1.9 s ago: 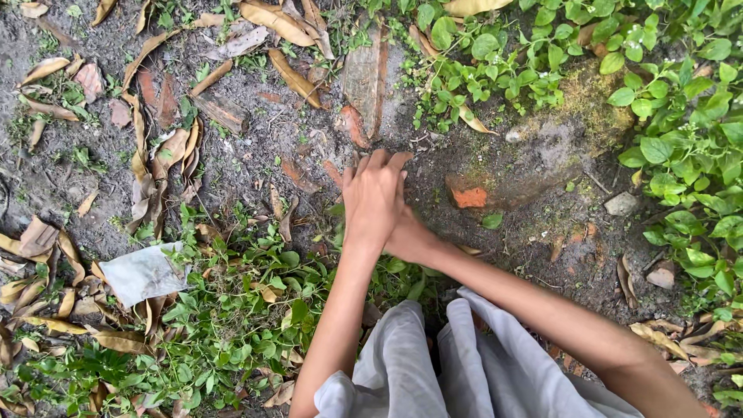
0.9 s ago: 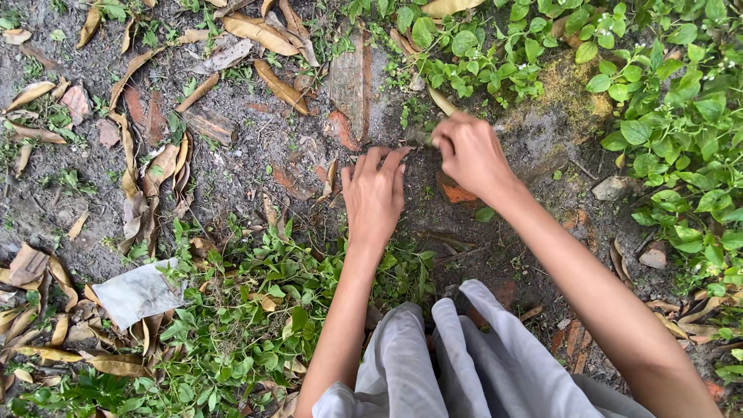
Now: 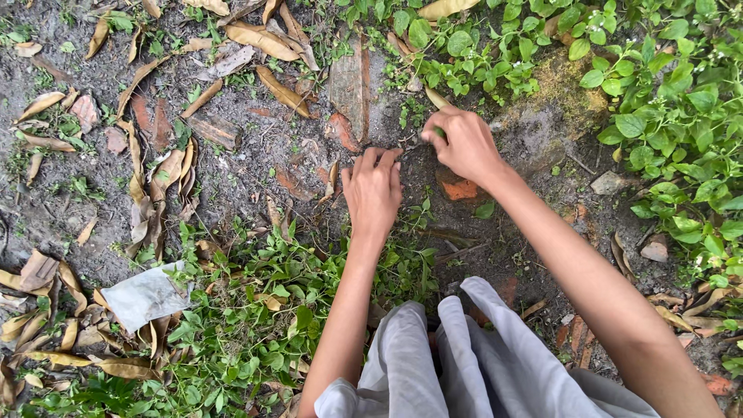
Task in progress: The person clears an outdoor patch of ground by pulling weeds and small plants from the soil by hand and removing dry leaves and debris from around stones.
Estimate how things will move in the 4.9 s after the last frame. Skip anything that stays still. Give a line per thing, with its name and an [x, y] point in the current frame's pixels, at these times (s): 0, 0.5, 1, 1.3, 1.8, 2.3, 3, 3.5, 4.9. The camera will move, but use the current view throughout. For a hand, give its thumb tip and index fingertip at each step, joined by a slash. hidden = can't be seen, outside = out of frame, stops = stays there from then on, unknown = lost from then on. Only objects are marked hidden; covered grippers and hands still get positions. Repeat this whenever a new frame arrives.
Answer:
left hand: [394, 164]/[397, 150] [414, 178]/[369, 117] [415, 178]/[372, 110] [415, 176]/[372, 108] [413, 178]/[373, 109] [377, 157]/[355, 103] [435, 152]/[426, 107] [434, 153]/[435, 110] [438, 157]/[438, 114]
right hand: [431, 137]/[432, 133] [414, 127]/[414, 103] [447, 114]/[440, 104] [427, 129]/[430, 115] [435, 161]/[440, 153] [396, 198]/[402, 187] [480, 120]/[470, 118] [478, 104]/[470, 81] [503, 103]/[495, 90]

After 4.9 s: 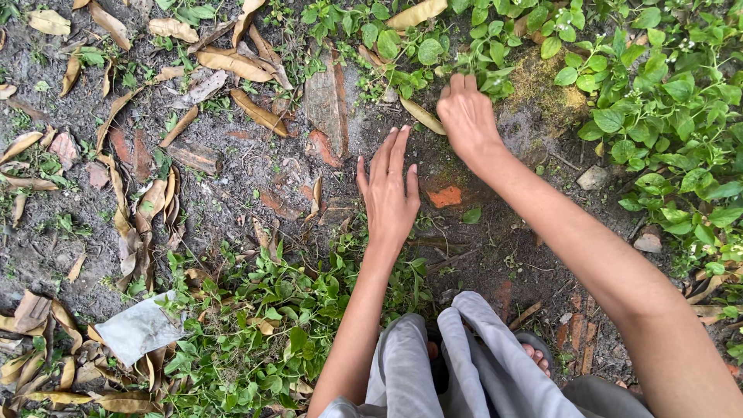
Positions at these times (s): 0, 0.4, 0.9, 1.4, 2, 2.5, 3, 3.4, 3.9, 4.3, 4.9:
narrow yellow leaf: [423, 115] [407, 125] stops
small green weed sprig: hidden hidden hidden hidden [485, 54] [489, 106] hidden hidden hidden hidden hidden
left hand: [409, 169]/[402, 127] [401, 168]/[392, 130] [396, 169]/[386, 130] [394, 167]/[384, 128] [427, 160]/[425, 119] [416, 165]/[415, 127] [419, 156]/[423, 120] [464, 160]/[479, 123] [411, 155]/[418, 119] [458, 151]/[469, 116] [464, 102]/[471, 78]
right hand: [471, 106]/[462, 95] [432, 162]/[422, 155] [440, 101]/[431, 100] [429, 163]/[411, 143] [479, 86]/[474, 77] [474, 148]/[456, 138] [506, 113]/[495, 96] [510, 106]/[505, 93] [455, 191]/[443, 167] [522, 104]/[514, 75] [521, 109]/[531, 92]

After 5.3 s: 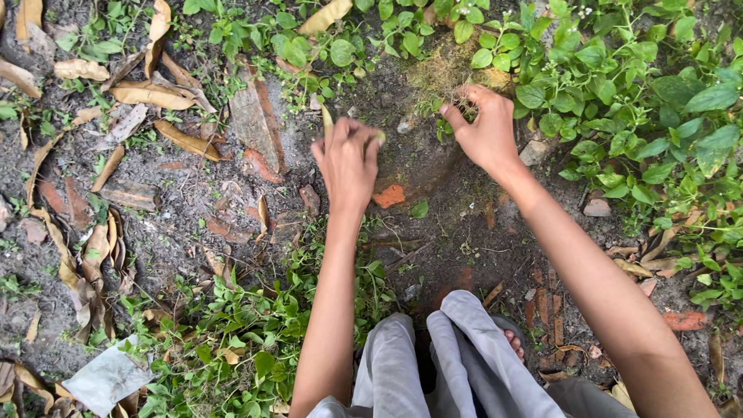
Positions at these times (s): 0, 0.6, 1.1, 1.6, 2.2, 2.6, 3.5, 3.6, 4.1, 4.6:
narrow yellow leaf: [326, 118] [326, 118] [326, 118] [326, 118] [326, 118] [326, 118] [326, 118] [326, 118] [326, 118] [337, 206]
left hand: [374, 137]/[372, 130] [281, 205]/[284, 170] [317, 191]/[323, 171] [327, 188]/[333, 168] [371, 150]/[369, 132] [384, 125]/[385, 117] [339, 161]/[334, 152] [337, 162]/[331, 152] [321, 164]/[317, 154] [318, 167]/[314, 156]
right hand: [441, 104]/[456, 83] [324, 234]/[321, 195] [358, 236]/[351, 234] [372, 138]/[366, 115] [422, 91]/[420, 91] [415, 95]/[414, 96] [385, 101]/[377, 103] [392, 143]/[375, 150] [359, 122]/[333, 111] [364, 170]/[350, 168]

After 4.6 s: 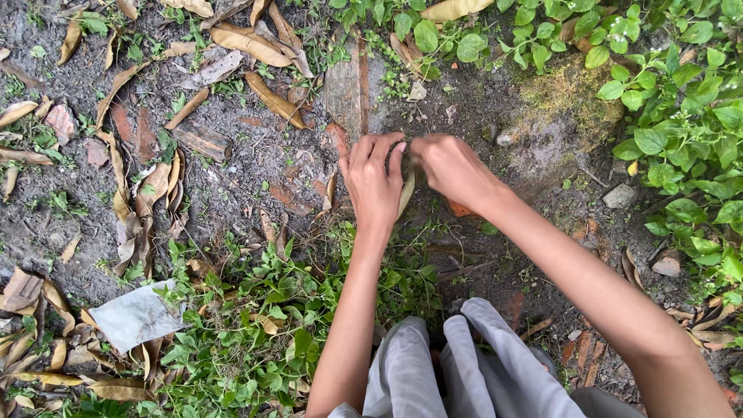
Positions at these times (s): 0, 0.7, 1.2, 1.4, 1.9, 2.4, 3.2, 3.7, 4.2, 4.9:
narrow yellow leaf: [406, 192] [393, 178] stops
left hand: [401, 147]/[400, 135] [378, 165]/[362, 142] [378, 116]/[368, 94] [383, 104]/[371, 81] [383, 97]/[383, 87] [370, 120]/[367, 108] [365, 127]/[364, 117] [371, 106]/[364, 87] [350, 142]/[350, 133] [374, 161]/[361, 154]
right hand: [437, 161]/[423, 156] [415, 96]/[418, 100] [413, 100]/[413, 97] [429, 99]/[422, 88] [427, 92]/[423, 82] [409, 100]/[399, 93] [409, 82]/[405, 69] [414, 74]/[413, 67] [408, 104]/[399, 96] [405, 119]/[407, 115]

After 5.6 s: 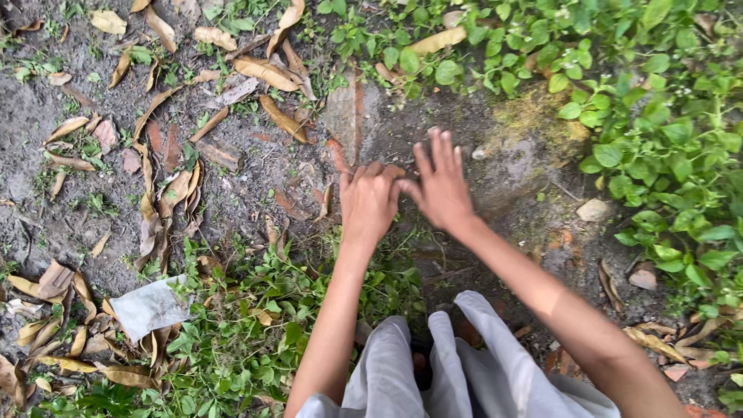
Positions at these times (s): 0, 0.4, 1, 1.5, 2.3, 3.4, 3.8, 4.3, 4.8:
round-leaved weed with white flowers: [427, 67] [427, 67] [427, 67] [427, 67] [453, 67] [451, 60] [455, 83] [430, 94] [366, 186]
left hand: [397, 184]/[398, 172] [458, 165]/[461, 150] [514, 163]/[526, 150] [483, 120]/[467, 125] [438, 69]/[450, 52] [428, 86]/[431, 71] [422, 87]/[428, 76] [437, 95]/[444, 93] [346, 125]/[336, 106]
right hand: [405, 174]/[413, 142] [440, 159]/[436, 147] [530, 168]/[535, 149] [494, 125]/[495, 115] [447, 108]/[444, 102] [474, 92]/[470, 89] [473, 116]/[469, 118] [452, 109]/[448, 102] [454, 84]/[427, 43]

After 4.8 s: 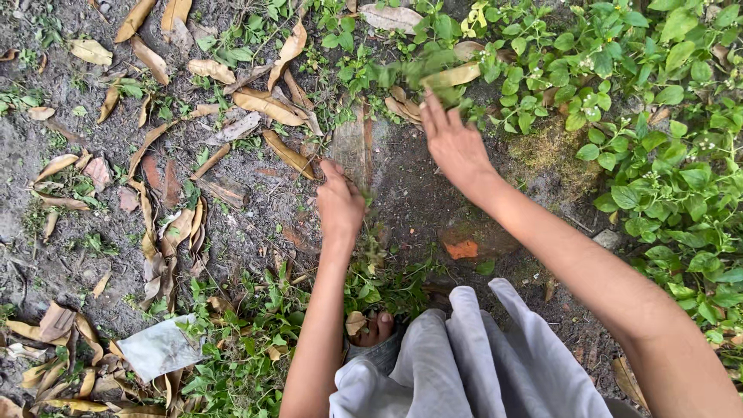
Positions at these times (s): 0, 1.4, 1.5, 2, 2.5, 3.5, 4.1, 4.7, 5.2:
curled brown dry leaf: [411, 107] [411, 107] [411, 107] [411, 107] [411, 107] [411, 107] [446, 129] [333, 120] [333, 120]
left hand: [349, 188]/[339, 171] [359, 179]/[355, 174] [356, 183]/[332, 165] [392, 167]/[387, 156] [424, 197]/[428, 193] [392, 151]/[387, 131] [389, 151]/[385, 124] [405, 168]/[395, 144] [410, 161]/[397, 159]
right hand: [453, 143]/[425, 106] [442, 156]/[447, 146] [446, 155]/[447, 154] [430, 154]/[433, 139] [432, 177]/[424, 169] [424, 163]/[417, 151] [481, 154]/[475, 151] [349, 152]/[344, 139] [406, 115]/[402, 107]

